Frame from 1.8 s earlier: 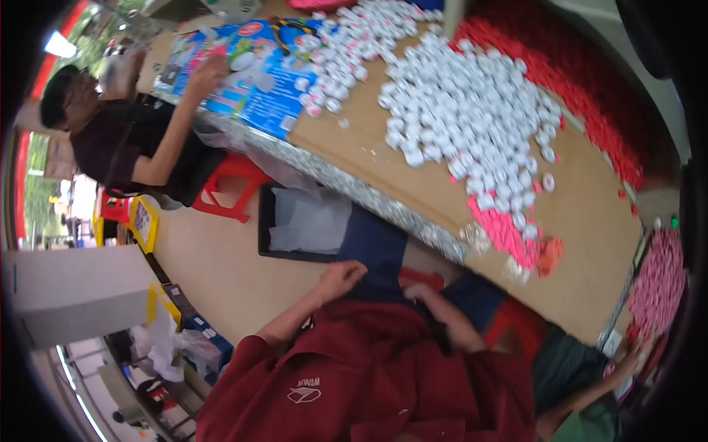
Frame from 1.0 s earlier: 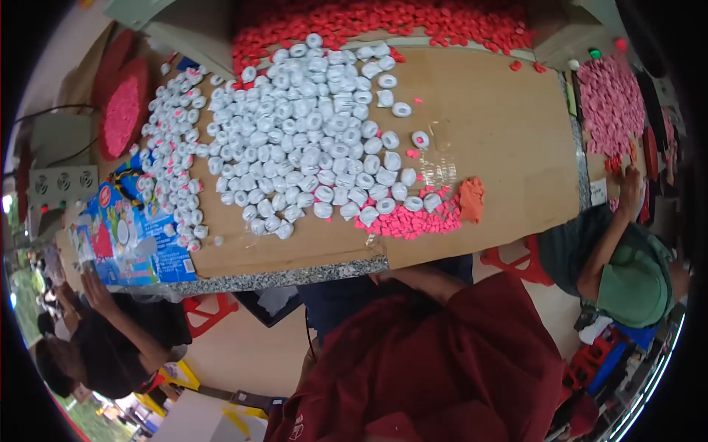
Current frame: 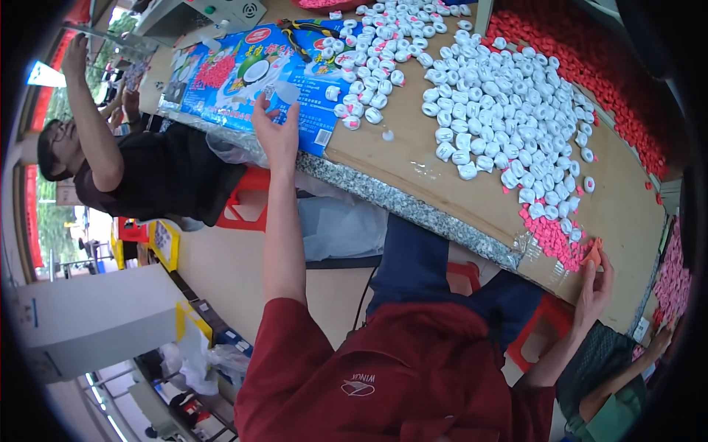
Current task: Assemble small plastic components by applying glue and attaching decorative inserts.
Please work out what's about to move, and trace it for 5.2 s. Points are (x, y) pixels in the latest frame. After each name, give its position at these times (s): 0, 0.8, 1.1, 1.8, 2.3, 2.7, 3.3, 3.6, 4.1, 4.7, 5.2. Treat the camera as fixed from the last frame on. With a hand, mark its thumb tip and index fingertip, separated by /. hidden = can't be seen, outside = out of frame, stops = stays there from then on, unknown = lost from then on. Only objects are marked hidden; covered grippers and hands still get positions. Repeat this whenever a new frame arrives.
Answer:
translucent glue bottle: (285, 93) (290, 108) (301, 158) (399, 206) (465, 232) (494, 231) (489, 237) (485, 234) (496, 252) (498, 235) (519, 270)
white needle nozzle cap: (388, 135) (388, 135) (388, 135) (414, 191) (484, 231) (518, 228) (509, 235) (502, 234) (512, 248) (522, 229) (539, 249)
left hand: (295, 104)/(262, 96) (301, 113)/(289, 106) (311, 163)/(299, 147) (401, 220)/(402, 190) (462, 244)/(470, 217) (493, 248)/(496, 216) (487, 249)/(496, 223) (482, 246)/(491, 218) (487, 262)/(504, 232) (495, 250)/(505, 218) (512, 267)/(521, 242)
right hand: (591, 262)/(599, 249) (614, 272)/(620, 260) (412, 170)/(414, 140) (421, 199)/(416, 189) (486, 240)/(479, 221) (508, 245)/(504, 215) (502, 250)/(512, 224) (497, 247)/(500, 221) (508, 257)/(506, 236) (516, 241)/(518, 221) (540, 252)/(526, 239)

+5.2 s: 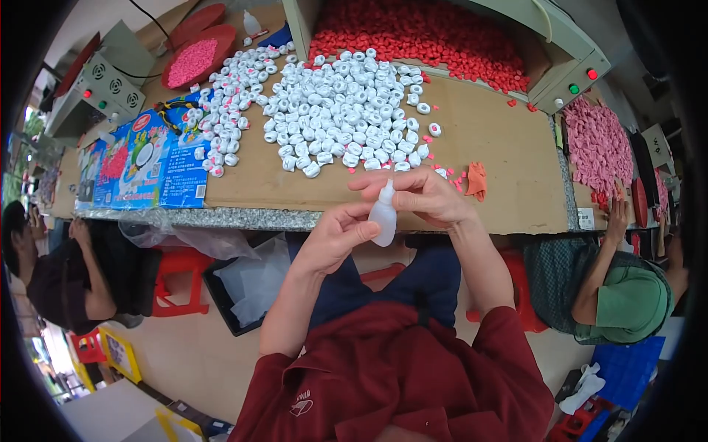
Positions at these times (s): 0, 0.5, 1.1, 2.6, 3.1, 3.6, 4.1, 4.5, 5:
translucent glue bottle: (383, 221) (390, 213) (385, 200) (394, 201) (405, 212) (420, 240) (395, 284) (411, 280) (475, 246)
white needle nozzle cap: (387, 193) (396, 189) (394, 181) (401, 186) (406, 191) (429, 229) (406, 267) (419, 266) (485, 233)
left hand: (377, 223)/(381, 202) (390, 223)/(396, 205) (385, 203)/(377, 181) (399, 215)/(396, 192) (407, 223)/(406, 199) (410, 254)/(407, 208) (346, 262)/(348, 245) (350, 251)/(351, 236) (476, 177)/(482, 168)
right hand: (390, 196)/(371, 192) (397, 205)/(379, 196) (392, 191)/(382, 182) (398, 196)/(390, 183) (479, 176)/(480, 163) (419, 249)/(421, 233) (401, 282)/(391, 282) (409, 285)/(408, 276) (475, 247)/(476, 237)

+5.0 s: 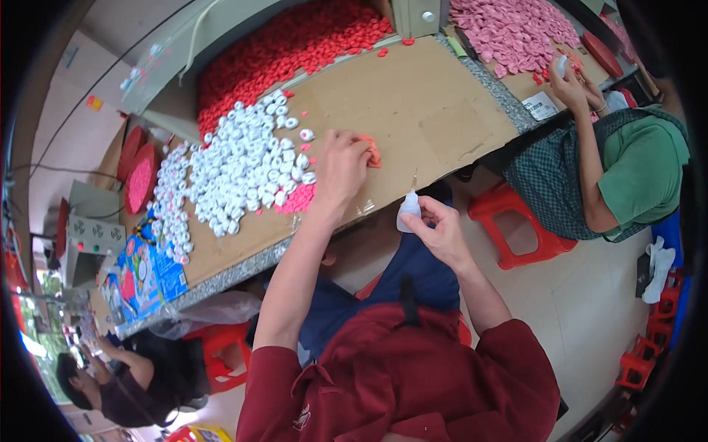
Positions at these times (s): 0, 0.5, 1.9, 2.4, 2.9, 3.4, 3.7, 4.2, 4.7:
translucent glue bottle: (408, 215) (396, 200) (353, 177) (378, 173) (304, 196) (373, 264) (379, 271) stops
white needle nozzle cap: (412, 197) hidden (354, 156) (382, 153) (298, 180) (362, 253) (367, 267) (363, 273) (360, 271)
orange cloth: (370, 151) (387, 167) (383, 137) stops
red lighter: (171, 139) (171, 139) (171, 139) (190, 167) (235, 224) (324, 276) (335, 285) (335, 281) (335, 278)
left hand: (366, 152)/(367, 140) (374, 163)/(378, 155) (174, 153)/(173, 151) (181, 132)/(179, 130) (231, 244)/(228, 234) (336, 277)/(346, 276) (348, 275)/(353, 293) stops
right hand: (406, 217)/(406, 206) (392, 204)/(393, 188) (350, 181)/(350, 166) (376, 176)/(378, 166) (290, 214)/(292, 191) (360, 273)/(359, 262) (370, 280)/(369, 266) (367, 284)/(366, 268) (364, 283)/(364, 267)

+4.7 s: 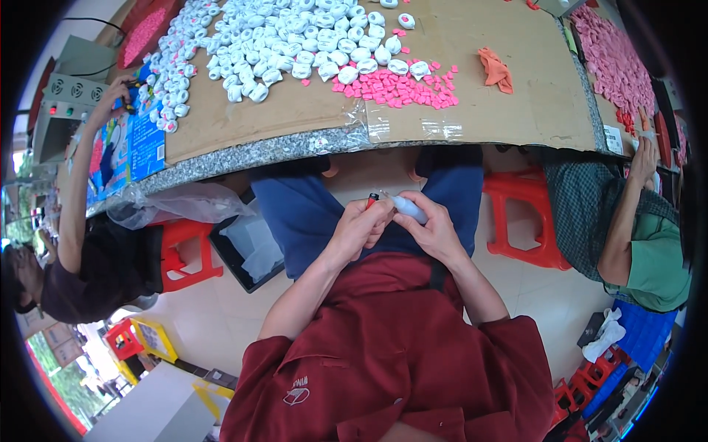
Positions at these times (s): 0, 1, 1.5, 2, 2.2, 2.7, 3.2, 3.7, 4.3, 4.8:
translucent glue bottle: (409, 210) (412, 209) (426, 204) (446, 161) (458, 146) (456, 129) (467, 123) (476, 116) (485, 110) (487, 98)
white needle nozzle cap: (395, 201) (399, 199) (413, 190) (437, 147) (451, 128) (449, 114) (460, 107) (472, 100) (481, 93) (482, 77)
red lighter: (372, 201) (377, 210) (380, 215) (195, 99) (143, 90) (154, 33) hidden hidden hidden hidden
right hand: (396, 217)/(399, 197) (399, 215)/(402, 197) (414, 210)/(418, 193) (430, 165)/(432, 144) (437, 149)/(441, 129) (438, 132)/(443, 113) (447, 123)/(454, 106) (460, 116)/(464, 96) (470, 106)/(473, 91) (475, 91)/(475, 79)

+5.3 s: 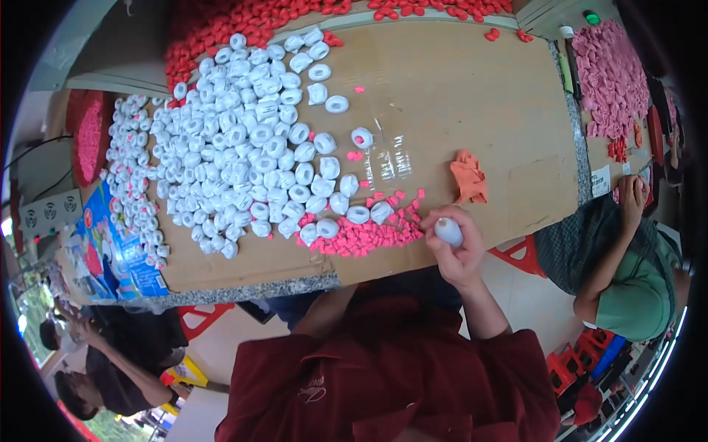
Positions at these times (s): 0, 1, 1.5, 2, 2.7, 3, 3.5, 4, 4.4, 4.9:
translucent glue bottle: (449, 232) (432, 259) (437, 244) (384, 293) (367, 288) (363, 289) (365, 286) (413, 256) (440, 208) (434, 213)
white needle nozzle cap: (445, 224) (420, 258) (428, 247) (344, 300) (321, 297) (316, 298) (318, 296) (383, 254) (455, 221) (452, 223)
white plastic shell: (288, 228) (288, 228) (285, 222) (298, 265) (301, 258) (303, 259) (298, 257) (302, 265) (327, 274) (347, 276)
left hand: (383, 262)/(379, 258) (292, 232)/(289, 213) (286, 220)/(281, 201) (295, 268)/(294, 241) (304, 265)/(297, 234) (305, 265)/(298, 234) (302, 264)/(295, 235) (304, 272)/(297, 244) (326, 280)/(323, 251) (344, 283)/(344, 254)
right hand: (432, 232)/(438, 207) (430, 239)/(437, 201) (434, 226)/(439, 189) (381, 285)/(384, 247) (372, 276)/(369, 252) (369, 276)/(368, 250) (372, 273)/(369, 250) (412, 248)/(420, 211) (440, 207)/(453, 189) (429, 228)/(431, 220)

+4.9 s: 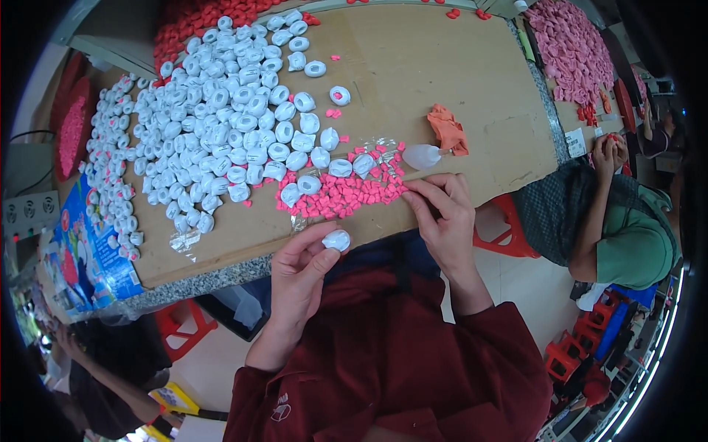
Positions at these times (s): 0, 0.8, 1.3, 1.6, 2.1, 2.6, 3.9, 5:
translucent glue bottle: (421, 157) (421, 157) (421, 157) (421, 157) (421, 157) (441, 161) (372, 244) (437, 163)
white needle nozzle cap: (441, 155) (441, 155) (441, 155) (441, 155) (441, 155) (463, 157) (333, 245) (459, 161)
white plastic shell: (336, 241) (360, 241) (362, 243) (357, 243) (220, 245) (160, 224) stops
white plastic shell: (205, 222) (205, 222) (205, 222) (205, 222) (205, 222) (206, 222) (283, 239) (337, 244)
small pink insert: (403, 190) (385, 222) (372, 246) (368, 248) hidden hidden hidden hidden
left hand: (334, 254)/(331, 223) (364, 253)/(352, 233) (359, 255)/(357, 232) (361, 256)/(354, 230) (231, 247)/(215, 239) (220, 226)/(202, 218) (295, 249)/(266, 217) (339, 258)/(332, 233)
right hand: (416, 195)/(417, 184) (385, 243)/(373, 229) (378, 249)/(377, 235) (375, 247)/(371, 236) (436, 184)/(471, 149) (443, 165)/(458, 146) (362, 258)/(358, 229) (438, 201)/(453, 183)

